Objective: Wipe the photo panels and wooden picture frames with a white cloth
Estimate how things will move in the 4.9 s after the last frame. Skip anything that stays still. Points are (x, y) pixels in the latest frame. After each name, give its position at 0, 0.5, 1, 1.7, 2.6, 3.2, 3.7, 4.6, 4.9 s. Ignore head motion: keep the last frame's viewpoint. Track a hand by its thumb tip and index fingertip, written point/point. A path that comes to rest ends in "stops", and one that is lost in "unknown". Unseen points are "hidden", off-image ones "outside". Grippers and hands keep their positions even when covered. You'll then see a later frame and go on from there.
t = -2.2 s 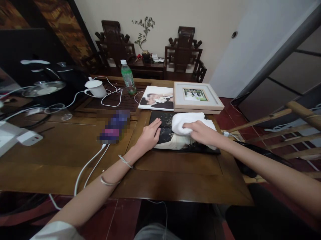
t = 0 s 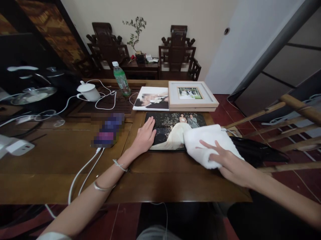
white cloth: (208, 144) (195, 118) (205, 138) (189, 116) (190, 130) (184, 125) (183, 134) (188, 146) (184, 120)
right hand: (224, 166)/(207, 165) (205, 127)/(196, 128) (217, 159)/(199, 155) (196, 126)/(185, 127) (198, 144)/(181, 143) (190, 138)/(175, 137) (189, 147)/(173, 147) (197, 164)/(178, 163) (185, 132)/(174, 129)

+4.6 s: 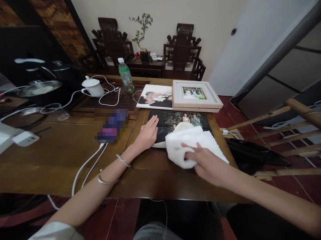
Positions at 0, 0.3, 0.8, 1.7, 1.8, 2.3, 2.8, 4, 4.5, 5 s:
white cloth: (192, 145) (189, 119) (176, 139) (164, 113) (171, 114) (204, 128) (200, 123) (200, 117) (212, 140) (201, 128)
right hand: (200, 164)/(181, 162) (189, 131)/(178, 129) (182, 156)/(166, 161) (166, 114)/(158, 114) (174, 115)/(166, 116) (217, 144)/(203, 145) (211, 131)/(205, 133) (212, 125)/(209, 126) (224, 161)/(209, 161) (215, 139)/(209, 140)

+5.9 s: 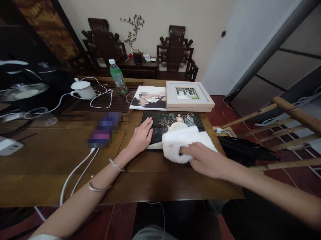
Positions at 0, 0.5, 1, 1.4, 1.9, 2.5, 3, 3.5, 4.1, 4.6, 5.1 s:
white cloth: (186, 143) (176, 113) (184, 147) (173, 116) (167, 140) (176, 115) (165, 114) (199, 131) (193, 121) (197, 128) (195, 131)
right hand: (195, 160)/(176, 160) (178, 123)/(168, 123) (192, 165)/(173, 166) (173, 127)/(163, 126) (178, 156)/(163, 165) (176, 122)/(167, 121) (169, 116)/(167, 113) (212, 140)/(206, 142) (204, 124)/(202, 124) (207, 142)/(202, 144) (209, 138)/(206, 141)

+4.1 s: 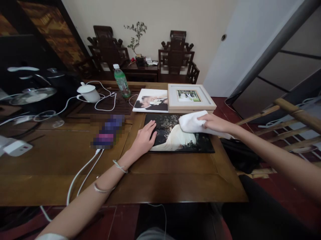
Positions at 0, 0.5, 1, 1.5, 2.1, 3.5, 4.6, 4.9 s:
white cloth: (195, 123) (199, 130) (197, 133) (197, 119) (198, 139) (190, 122) (179, 118) (180, 117)
right hand: (206, 126)/(204, 126) (210, 144)/(204, 146) (211, 140)/(208, 143) (204, 129)/(198, 130) (214, 148)/(205, 150) (196, 126)/(186, 127) (182, 121)/(174, 123) (181, 123)/(172, 123)

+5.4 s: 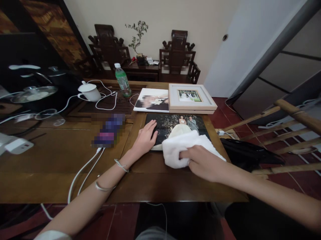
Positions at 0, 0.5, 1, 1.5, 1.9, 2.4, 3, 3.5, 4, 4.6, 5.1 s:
white cloth: (187, 147) (175, 114) (182, 144) (179, 119) (168, 133) (187, 126) (159, 116) (196, 118) (202, 147) (195, 115) (205, 147)
left hand: (157, 132)/(158, 123) (156, 131)/(158, 123) (155, 131)/(157, 123) (156, 130)/(158, 122) (148, 122)/(153, 115) (157, 131)/(158, 123) stops
right hand: (194, 164)/(179, 167) (174, 118)/(166, 119) (186, 160)/(171, 162) (180, 127)/(171, 129) (170, 147)/(158, 152) (194, 131)/(184, 133) (159, 116)/(151, 118) (202, 120)/(198, 121) (220, 159)/(209, 161) (203, 119)/(199, 121) (224, 160)/(215, 164)

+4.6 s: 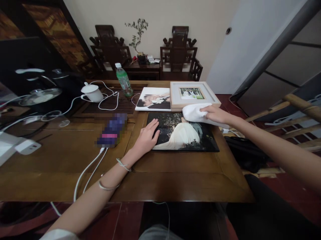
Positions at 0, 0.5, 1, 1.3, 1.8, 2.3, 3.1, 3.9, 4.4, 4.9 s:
white cloth: (198, 113) (209, 146) (198, 119) (197, 116) (196, 144) (185, 114) (183, 138) (182, 131) (181, 128) (169, 124)
left hand: (159, 131)/(161, 123) (159, 131)/(161, 123) (159, 131)/(161, 123) (158, 131)/(160, 123) (159, 131)/(160, 123) (158, 131)/(160, 123) (158, 131)/(160, 123) (158, 131)/(160, 123) (159, 131)/(160, 123) (148, 122)/(152, 112)
right hand: (206, 117)/(201, 119) (229, 160)/(219, 164) (206, 122)/(200, 124) (202, 125)/(194, 126) (210, 157)/(197, 161) (189, 117)/(180, 119) (193, 145)/(180, 149) (187, 145)/(174, 148) (188, 129)/(179, 134) (170, 136)/(159, 140)

